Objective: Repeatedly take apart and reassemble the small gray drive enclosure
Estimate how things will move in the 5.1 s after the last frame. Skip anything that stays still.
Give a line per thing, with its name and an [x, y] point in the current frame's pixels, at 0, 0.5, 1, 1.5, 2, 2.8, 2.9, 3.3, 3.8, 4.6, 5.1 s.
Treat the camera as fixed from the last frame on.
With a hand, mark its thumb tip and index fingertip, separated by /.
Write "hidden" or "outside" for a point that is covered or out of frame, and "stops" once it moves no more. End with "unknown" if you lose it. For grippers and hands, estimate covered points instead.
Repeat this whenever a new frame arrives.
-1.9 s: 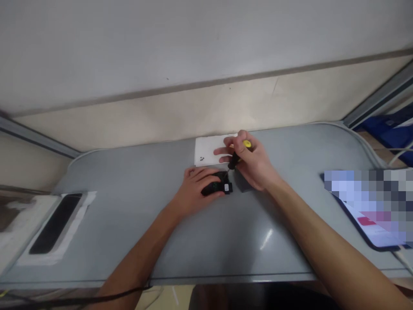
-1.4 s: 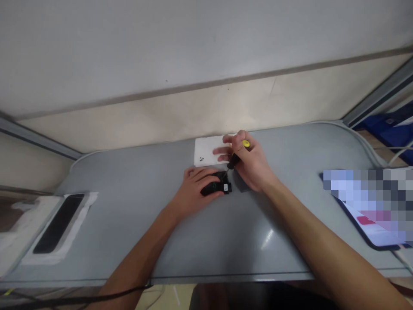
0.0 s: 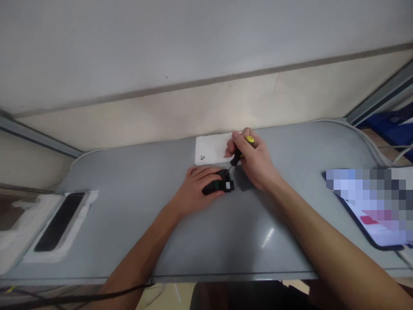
black and yellow screwdriver: [239, 154] [244, 149] [247, 141] [238, 147] [236, 148] [228, 155] [228, 156] [220, 157] [205, 152] [215, 152] [210, 150]
left hand: [224, 191]/[222, 182] [223, 191]/[222, 182] [213, 181]/[218, 178] [209, 172]/[210, 169] [208, 172]/[209, 171] [200, 172]/[206, 174] stops
right hand: [234, 131]/[244, 147] [245, 126]/[244, 140] [254, 122]/[252, 135] [250, 125]/[244, 142] [242, 128]/[239, 140] [229, 142]/[230, 148] [228, 142]/[229, 148] [218, 144]/[221, 149] [189, 133]/[195, 138] [223, 123]/[210, 142] [221, 124]/[197, 140]

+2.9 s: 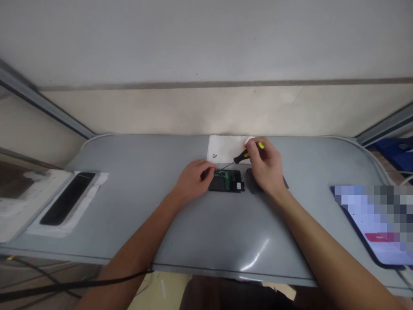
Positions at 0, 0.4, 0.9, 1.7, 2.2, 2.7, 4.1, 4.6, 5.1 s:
black and yellow screwdriver: [244, 156] [237, 156] [225, 149] [235, 150] [232, 148] [231, 148] [238, 147] [282, 176] [270, 178]
gray vented enclosure cover: [258, 183] [258, 183] [258, 183] [258, 183] [258, 183] [258, 183] [258, 183] [264, 181] [249, 179]
left hand: [213, 169]/[217, 173] [213, 170]/[217, 174] [213, 170]/[217, 173] [215, 169]/[218, 172] [214, 169]/[217, 173] [214, 169]/[217, 172] [215, 170]/[217, 172] [217, 193]/[221, 164] [220, 190]/[222, 164]
right hand: [248, 143]/[245, 149] [238, 143]/[238, 148] [214, 129]/[217, 135] [249, 124]/[231, 140] [250, 124]/[218, 136] [237, 126]/[219, 135] [223, 133]/[235, 139] [279, 190]/[263, 165] [262, 189]/[250, 175]

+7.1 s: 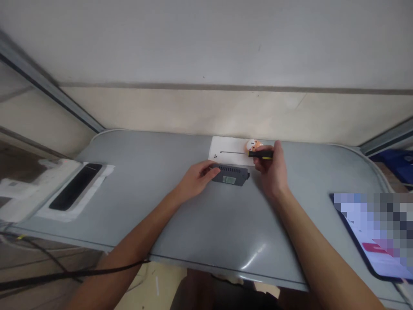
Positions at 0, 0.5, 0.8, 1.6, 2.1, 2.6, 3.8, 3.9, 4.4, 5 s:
black and yellow screwdriver: [257, 154] [255, 161] [255, 160] [251, 154] [246, 157] [284, 156] [277, 158] [278, 158] [261, 150] [241, 158]
gray vented enclosure cover: [230, 171] [231, 171] [232, 171] [231, 170] [232, 169] [236, 170] [239, 171] [239, 172] [240, 171] [231, 169]
left hand: [220, 168]/[220, 172] [218, 175]/[217, 163] [219, 176]/[218, 171] [216, 175]/[216, 175] [216, 173]/[216, 175] [223, 173]/[231, 172] [240, 176]/[243, 175] [240, 175]/[242, 175] [232, 175]/[242, 172] [217, 163]/[220, 161]
right hand: [278, 139]/[259, 152] [271, 142]/[254, 159] [270, 141]/[254, 158] [265, 142]/[249, 153] [254, 145]/[242, 156] [302, 135]/[290, 155] [292, 135]/[278, 155] [293, 135]/[279, 155] [276, 137]/[260, 148] [245, 153]/[237, 157]

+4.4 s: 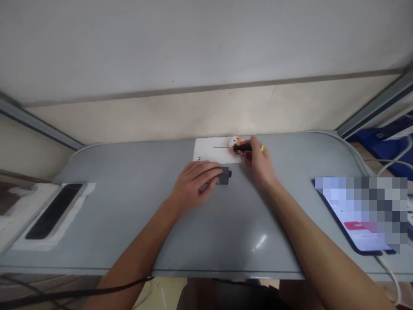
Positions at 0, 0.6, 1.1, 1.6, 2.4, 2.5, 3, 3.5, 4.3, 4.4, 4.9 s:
black and yellow screwdriver: [241, 148] [223, 158] [241, 147] [249, 144] [251, 154] [249, 154] [246, 158] [232, 155] [239, 152] [247, 150] [254, 154]
drive enclosure body with circuit board: [219, 177] [212, 178] [223, 181] [225, 184] [223, 176] [224, 176] [223, 177] [223, 177] [216, 178] [213, 176] [217, 177]
gray vented enclosure cover: [221, 172] [212, 171] hidden hidden [223, 176] [224, 176] [223, 177] [223, 177] [216, 178] [213, 176] [216, 177]
left hand: [214, 177]/[223, 173] [198, 167]/[202, 164] [211, 174]/[212, 170] [217, 205]/[223, 173] [205, 165]/[210, 175] [203, 164]/[211, 165] [202, 174]/[210, 172] [194, 173]/[207, 169] [210, 176]/[215, 169] [205, 174]/[211, 168] [216, 176]/[221, 165]
right hand: [252, 133]/[240, 146] [225, 153]/[219, 158] [252, 135]/[239, 144] [264, 131]/[249, 141] [258, 142]/[250, 151] [255, 144]/[249, 151] [252, 144]/[246, 154] [236, 145]/[228, 153] [246, 142]/[236, 148] [256, 140]/[248, 146] [260, 141]/[256, 147]

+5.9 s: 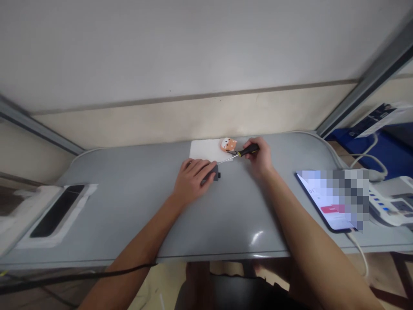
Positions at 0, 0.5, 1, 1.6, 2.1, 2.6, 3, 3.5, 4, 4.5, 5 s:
black and yellow screwdriver: [247, 151] [247, 153] [248, 153] [249, 154] [251, 155] [250, 154] [256, 149] [246, 176] [241, 179] [242, 178] [222, 184]
left hand: [212, 173]/[218, 165] [216, 173]/[219, 165] [214, 172]/[217, 166] [191, 168]/[196, 168] [192, 167]/[197, 163] [205, 174]/[215, 167] [199, 171]/[198, 164] [207, 166]/[210, 166] [201, 167]/[207, 166] [197, 169]/[206, 169] [197, 167]/[204, 170]
right hand: [250, 140]/[247, 146] [253, 141]/[251, 146] [253, 144]/[252, 148] [255, 143]/[252, 148] [258, 142]/[254, 148] [259, 142]/[254, 148] [266, 138]/[262, 144] [245, 161]/[249, 180] [240, 163]/[243, 182] [244, 163]/[246, 181] [220, 174]/[222, 188]

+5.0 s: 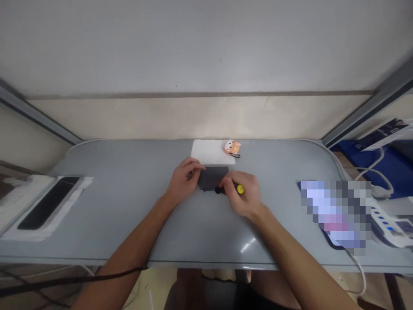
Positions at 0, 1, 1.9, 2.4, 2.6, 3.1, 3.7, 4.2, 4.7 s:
black and yellow screwdriver: [224, 189] [243, 165] [260, 158] [245, 164] [242, 166] [240, 171] [233, 183] [237, 180] [250, 166]
drive enclosure body with circuit board: [213, 178] [214, 177] [213, 178] [204, 189] [204, 189] [205, 189] [205, 189] [205, 189] [209, 190]
gray vented enclosure cover: [213, 177] [213, 177] [213, 177] [204, 188] [205, 188] [205, 189] [205, 188] [206, 189] [209, 190]
left hand: [198, 168]/[205, 171] [200, 167]/[202, 168] [208, 176]/[206, 167] [204, 169]/[212, 172] [203, 169]/[211, 172] [207, 177]/[212, 174] [208, 175]/[212, 173] [207, 175]/[213, 174] [216, 188]/[220, 182]
right hand: [224, 179]/[223, 193] [255, 154]/[245, 163] [274, 146]/[263, 154] [250, 149]/[247, 163] [247, 152]/[243, 165] [245, 156]/[242, 171] [232, 165]/[233, 181] [238, 162]/[238, 178] [260, 148]/[254, 161]

